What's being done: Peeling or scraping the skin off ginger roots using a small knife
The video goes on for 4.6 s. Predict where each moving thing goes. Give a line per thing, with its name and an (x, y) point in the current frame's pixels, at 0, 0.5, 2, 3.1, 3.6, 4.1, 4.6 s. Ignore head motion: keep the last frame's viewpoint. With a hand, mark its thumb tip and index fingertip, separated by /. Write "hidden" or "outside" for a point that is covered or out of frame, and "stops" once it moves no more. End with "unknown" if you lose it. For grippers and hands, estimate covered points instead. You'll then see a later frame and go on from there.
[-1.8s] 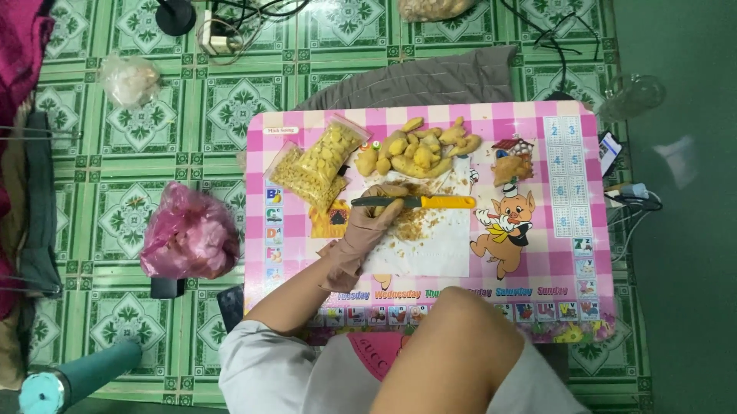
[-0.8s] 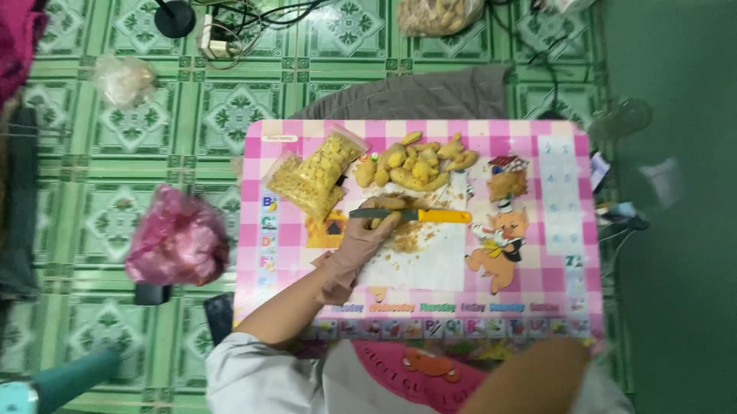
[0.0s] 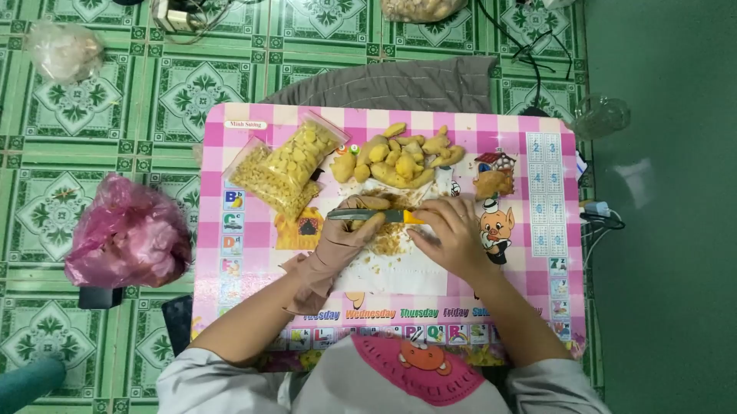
small knife with yellow handle: (391, 215) (396, 221) (390, 232) (389, 237) (386, 240) (386, 241) (394, 238)
large partly peeled ginger piece: (372, 204) (373, 209) (380, 220) (377, 224) stops
left hand: (381, 220)/(381, 204) (389, 220)/(387, 210) (392, 232)/(390, 231) (384, 242)/(379, 249) (393, 242)/(389, 241) (394, 239)/(389, 243) (400, 243)/(376, 250)
right hand: (410, 227)/(414, 213) (417, 230)/(415, 218) (424, 251)/(407, 240) (412, 259)/(409, 257) (407, 260)/(408, 262) (406, 261)/(411, 259) (412, 256)/(419, 255)

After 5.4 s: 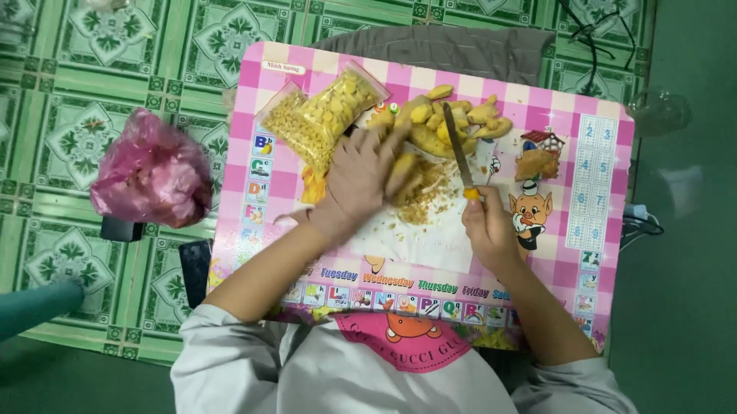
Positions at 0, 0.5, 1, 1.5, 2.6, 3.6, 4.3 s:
small knife with yellow handle: (463, 168) (469, 159) (528, 186) (479, 288) (449, 257) (443, 256) (444, 251)
large partly peeled ginger piece: (400, 175) (415, 170) (402, 187) stops
left hand: (412, 164)/(411, 122) (431, 184)/(432, 154) (426, 265)/(430, 204) (376, 219)/(364, 164) (382, 208)/(398, 171) (385, 227)/(397, 175) (424, 257)/(433, 205)
right hand: (474, 199)/(463, 197) (484, 192)/(470, 188) (541, 211)/(522, 209) (486, 282)/(482, 283) (465, 278)/(470, 273) (471, 288)/(455, 264) (468, 277)/(448, 253)

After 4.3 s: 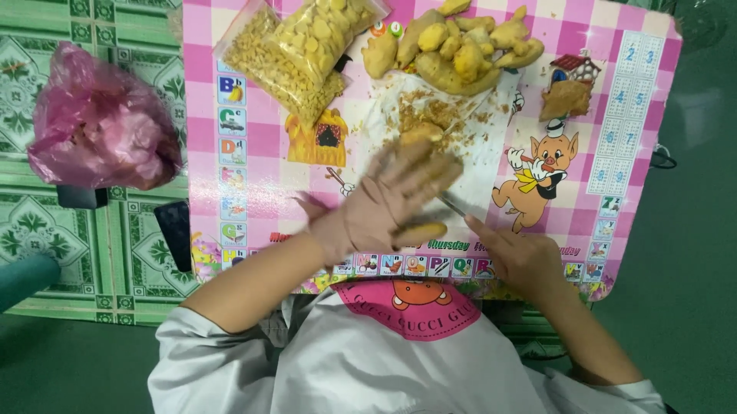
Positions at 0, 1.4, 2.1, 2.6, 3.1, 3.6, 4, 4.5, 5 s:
small knife with yellow handle: (463, 213) (460, 219) (480, 234) (474, 217) (410, 205) (542, 199) (414, 207) (409, 205) (542, 241)
small ginger knob: hidden (431, 188) (446, 204) (460, 183) (365, 177) (359, 167) (359, 164) (368, 165) (424, 164)
left hand: (446, 230)/(460, 168) (406, 237)/(413, 137) (348, 135)/(415, 115) (287, 116)/(396, 106) (389, 206)/(397, 144) (385, 176)/(391, 155) (343, 140)/(394, 116) (302, 134)/(396, 120) (288, 113)/(375, 98)
right hand: (490, 242)/(468, 216) (494, 255)/(473, 234) (501, 256)/(490, 247) (460, 241)/(458, 229) (431, 239)/(413, 206) (503, 242)/(499, 222) (440, 245)/(428, 216) (420, 231)/(403, 200) (479, 256)/(462, 252)

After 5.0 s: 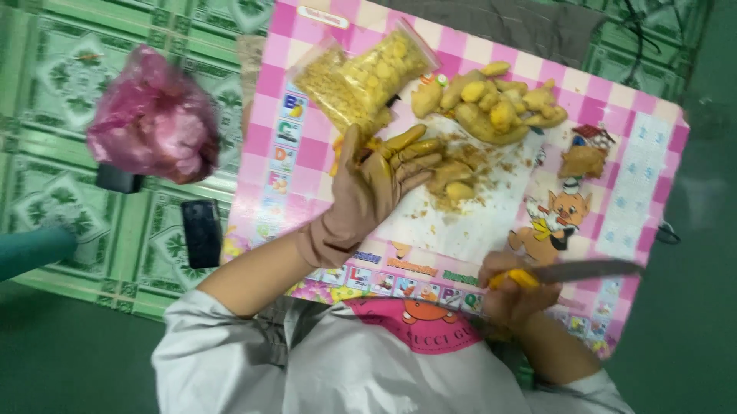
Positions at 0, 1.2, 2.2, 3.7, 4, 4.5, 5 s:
small knife with yellow handle: (558, 274) (608, 209) (591, 202) (660, 260) (661, 262) (665, 289) (667, 294)
left hand: (347, 130)/(422, 129) (352, 136)/(450, 134) (393, 189)/(542, 232) (445, 174)/(565, 155) (452, 171)/(558, 158) (447, 175)/(574, 164) (456, 167)/(575, 170)
right hand: (500, 280)/(481, 277) (579, 252)/(618, 214) (549, 260)/(537, 277) (522, 295)/(578, 271) (525, 296)/(576, 268) (536, 294)/(587, 280) (534, 300)/(584, 285)

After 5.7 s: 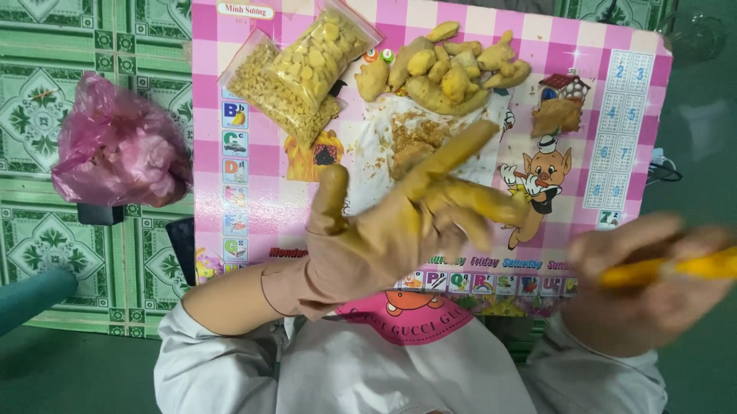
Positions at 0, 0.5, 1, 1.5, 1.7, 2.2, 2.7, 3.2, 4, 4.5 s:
small knife with yellow handle: (691, 268) (544, 175) (528, 152) (474, 149) (436, 174) (418, 174) (397, 172) (393, 163) (420, 180) (399, 171)
small ginger knob: hidden (524, 198) (514, 185) (387, 172) (369, 160) (352, 148) (351, 144) (352, 144) (364, 146) (355, 148)
left hand: (339, 168)/(487, 149) (351, 140)/(354, 190) (422, 174)/(444, 179) (389, 185)/(406, 142) (372, 200)/(387, 116) (361, 188)/(363, 105) (363, 185)/(364, 103) (366, 184)/(370, 109) (370, 154)/(377, 113) (375, 157)/(373, 137)
right hand: (638, 285)/(673, 243) (520, 221)/(540, 206) (511, 209)/(526, 187) (458, 201)/(480, 166) (444, 210)/(454, 184) (425, 209)/(433, 184) (420, 208)/(412, 183) (417, 204)/(405, 170) (429, 212)/(429, 179) (418, 209)/(409, 173)

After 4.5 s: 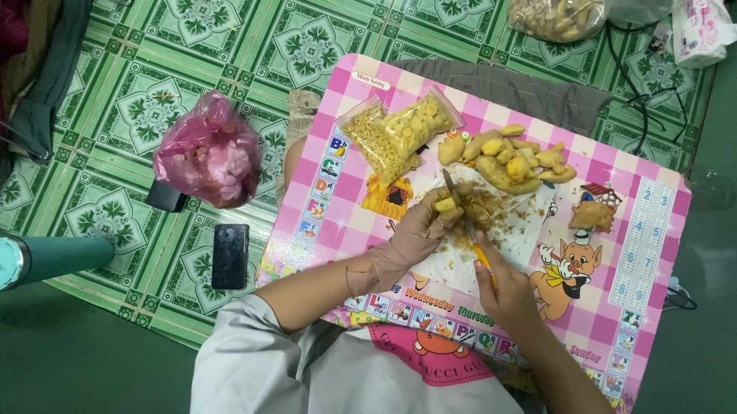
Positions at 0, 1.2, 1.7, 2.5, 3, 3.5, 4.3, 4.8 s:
small knife with yellow handle: (471, 232) (470, 231) (526, 213) (553, 214) (545, 211) (525, 225) (534, 223) (539, 222)
left hand: (461, 214)/(461, 200) (464, 219)/(465, 203) (467, 202)/(466, 189) (493, 201)/(501, 146) (488, 222)/(494, 195) (520, 247)/(514, 228) (356, 30)/(364, 16) (260, 8)/outside
right hand: (481, 267)/(479, 236) (481, 263)/(478, 238) (521, 246)/(533, 218) (540, 248)/(566, 222) (546, 241)/(559, 213) (530, 257)/(535, 223) (531, 254)/(533, 237) (539, 250)/(538, 235)

